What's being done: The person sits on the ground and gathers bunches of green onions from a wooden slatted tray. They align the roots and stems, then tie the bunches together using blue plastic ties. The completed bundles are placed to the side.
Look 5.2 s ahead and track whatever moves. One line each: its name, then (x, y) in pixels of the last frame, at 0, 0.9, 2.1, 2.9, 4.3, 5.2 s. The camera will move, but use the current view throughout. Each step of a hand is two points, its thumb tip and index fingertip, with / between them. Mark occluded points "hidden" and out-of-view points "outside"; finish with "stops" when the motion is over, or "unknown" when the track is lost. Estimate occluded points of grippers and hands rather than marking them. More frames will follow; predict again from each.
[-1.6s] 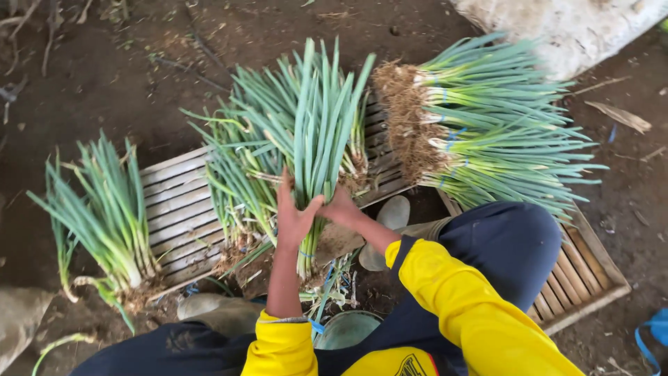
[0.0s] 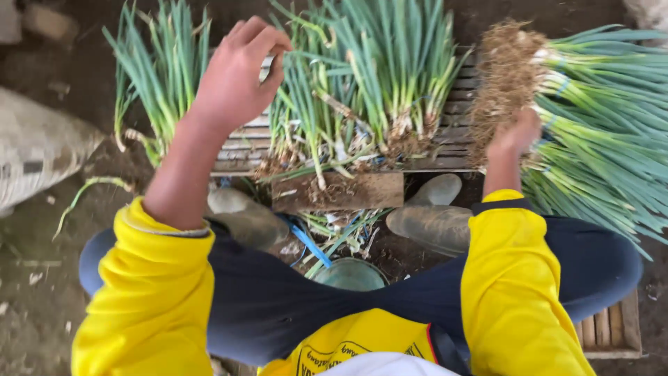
tied green onion bundle: (595, 162) (565, 141) stops
wide blue plastic strip: (303, 254) (290, 253) (270, 267) (174, 185) (177, 184) (185, 181)
left hand: (277, 58)/(287, 49) (196, 120)/(195, 112) (140, 166)/(146, 155) (246, 154)/(248, 151) (271, 153)/(272, 150) (267, 148)/(272, 146)
right hand: (515, 118)/(519, 117) (325, 255)/(326, 257) (307, 256)/(311, 259) (262, 177)/(265, 170) (276, 143)/(278, 141) (280, 146)/(281, 143)

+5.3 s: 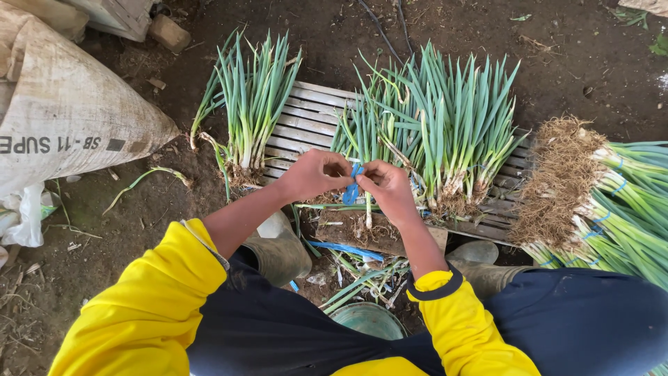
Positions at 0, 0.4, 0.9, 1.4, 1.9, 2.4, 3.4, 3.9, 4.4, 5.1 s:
wide blue plastic strip: (353, 186) (343, 196) (341, 192) (342, 193) (342, 193) (339, 195) (344, 190) (348, 194) (353, 188) (353, 190)
left hand: (349, 180)/(352, 175) (348, 191)/(352, 179) (344, 196)/(345, 189) (347, 200)/(349, 189) (347, 197)/(342, 189) (342, 194)/(338, 191) (346, 187)/(345, 183) (347, 178)/(352, 172) (347, 172)/(351, 172) (352, 176)/(355, 171)
right hand: (357, 179)/(358, 175) (356, 179)/(357, 175) (351, 187)/(350, 181) (355, 182)/(354, 178) (353, 184)/(354, 178) (344, 189)/(345, 188) (349, 184)/(353, 175) (352, 184)/(352, 175) (351, 183)/(353, 176) (354, 176)/(356, 172)

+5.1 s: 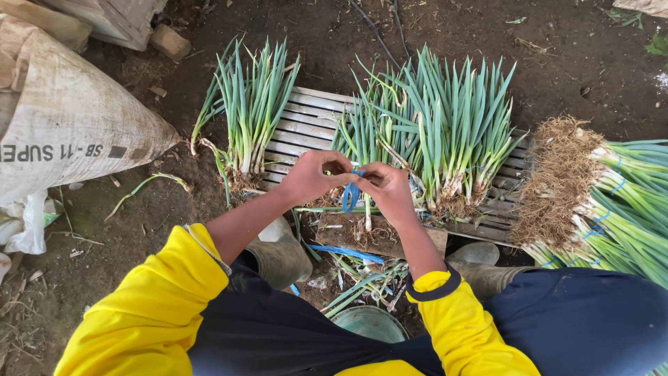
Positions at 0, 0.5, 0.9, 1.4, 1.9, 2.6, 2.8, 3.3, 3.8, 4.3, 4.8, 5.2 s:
wide blue plastic strip: (352, 192) (356, 196) (354, 197) (351, 193) (348, 192) (349, 188) (350, 175) (348, 248) (361, 271) (372, 273) (384, 275) (393, 276)
thin blue plastic tie: hidden hidden hidden hidden hidden hidden (338, 156) (319, 170) (356, 157) (341, 190) (360, 174) (358, 184)
left hand: (350, 179)/(353, 174) (346, 174)/(351, 172) (347, 175)/(352, 173) (347, 173)/(351, 174) (348, 171)/(353, 171) (347, 170)/(351, 170) (332, 148)/(335, 148) (294, 105)/(299, 107) (310, 105)/(314, 107) (367, 148)/(367, 149) (359, 128)/(358, 124) (375, 155)/(380, 146)
right hand: (352, 179)/(354, 175) (355, 177)/(356, 176) (354, 176)/(355, 171) (354, 177)/(354, 175) (360, 172)/(357, 174) (356, 177)/(356, 175) (361, 177)/(360, 178) (339, 244)/(338, 243) (345, 276)/(343, 272) (254, 217)/(240, 212) (303, 199)/(293, 179) (363, 162)/(354, 167)

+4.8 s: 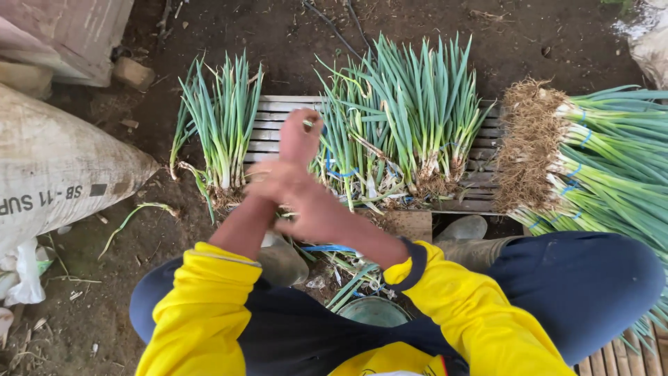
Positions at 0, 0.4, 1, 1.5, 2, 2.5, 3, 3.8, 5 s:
thin blue plastic tie: (332, 167) (331, 178) (302, 206) (345, 222) (357, 198) (351, 192) (341, 193) (340, 199) (350, 194)
loose bunch of green onions: (222, 125) (222, 125) (222, 125) (222, 125) (222, 125) (222, 125) (206, 123) (208, 133) (187, 119)
left hand: (323, 123)/(321, 119) (341, 146)/(344, 137) (393, 265)/(411, 248) (362, 207)/(374, 187) (262, 131)/(258, 119) (242, 183)/(225, 171) (226, 173)/(211, 168) (237, 183)/(219, 180) (195, 154)/(182, 160)
right hand: (269, 201)/(254, 184) (332, 155)/(325, 162) (303, 204)/(301, 215) (343, 182)/(340, 186) (360, 160)/(354, 164) (351, 161)/(344, 164) (344, 163)/(336, 168) (339, 168)/(333, 172) (343, 164)/(335, 167)

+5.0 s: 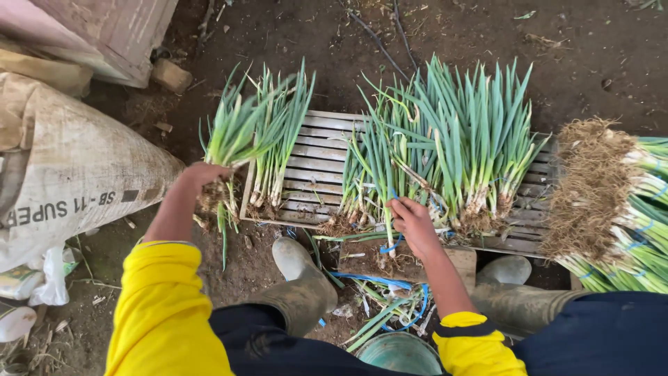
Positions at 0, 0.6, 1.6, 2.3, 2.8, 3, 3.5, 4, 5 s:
thin blue plastic tie: (398, 238) (308, 267) (427, 260) (425, 267) (434, 266) (428, 271) (438, 269) (438, 269) (428, 271)
loose bunch of green onions: (230, 141) (288, 179) (396, 184) (398, 191) (397, 189) (400, 192) (371, 197) (359, 186) (358, 183)
left hand: (234, 177)/(218, 180) (282, 247)/(252, 232) (407, 246)/(380, 237) (407, 254)/(380, 241) (404, 247)/(380, 236) (403, 249)/(384, 235) (379, 242)/(379, 231) (380, 224)/(378, 219) (392, 227)/(383, 225)
right hand: (392, 204)/(383, 206) (302, 203)/(295, 211) (400, 233)/(402, 237) (402, 231)/(410, 227) (408, 229)/(406, 234) (398, 241)/(398, 238) (414, 231)/(417, 228) (415, 237)/(410, 234) (396, 237)/(395, 233)

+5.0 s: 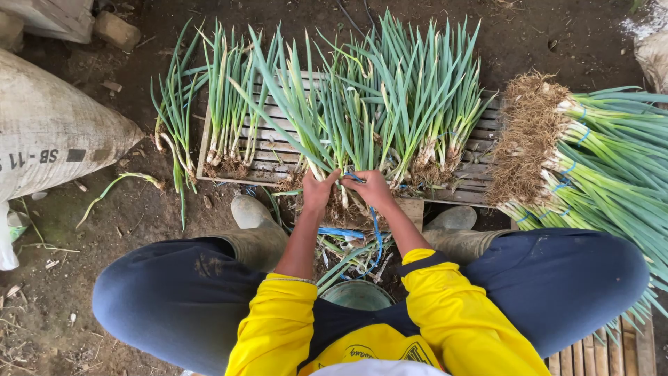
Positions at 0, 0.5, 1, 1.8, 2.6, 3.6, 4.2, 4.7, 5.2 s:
thin blue plastic tie: (373, 213) (369, 218) (371, 220) (382, 215) (389, 223) (377, 217) (377, 211) (372, 213) (372, 215)
loose bunch of green onions: (303, 127) (295, 128) (304, 132) (271, 119) (227, 113) (285, 105) (266, 117) (289, 111) (284, 115)
left hand: (338, 172)/(331, 171) (326, 169)/(320, 167) (334, 167)/(331, 164) (316, 158)/(310, 157) (289, 148)/(281, 141) (335, 165)/(323, 168) (312, 158)/(303, 159) (335, 161)/(323, 158) (328, 160)/(319, 157)
right hand: (342, 182)/(343, 179) (338, 180)/(339, 178) (345, 177)/(346, 172) (358, 190)/(354, 188) (380, 182)/(383, 187) (343, 170)/(345, 168) (352, 168)/(348, 173) (342, 173)/(341, 173) (348, 167)/(346, 170)

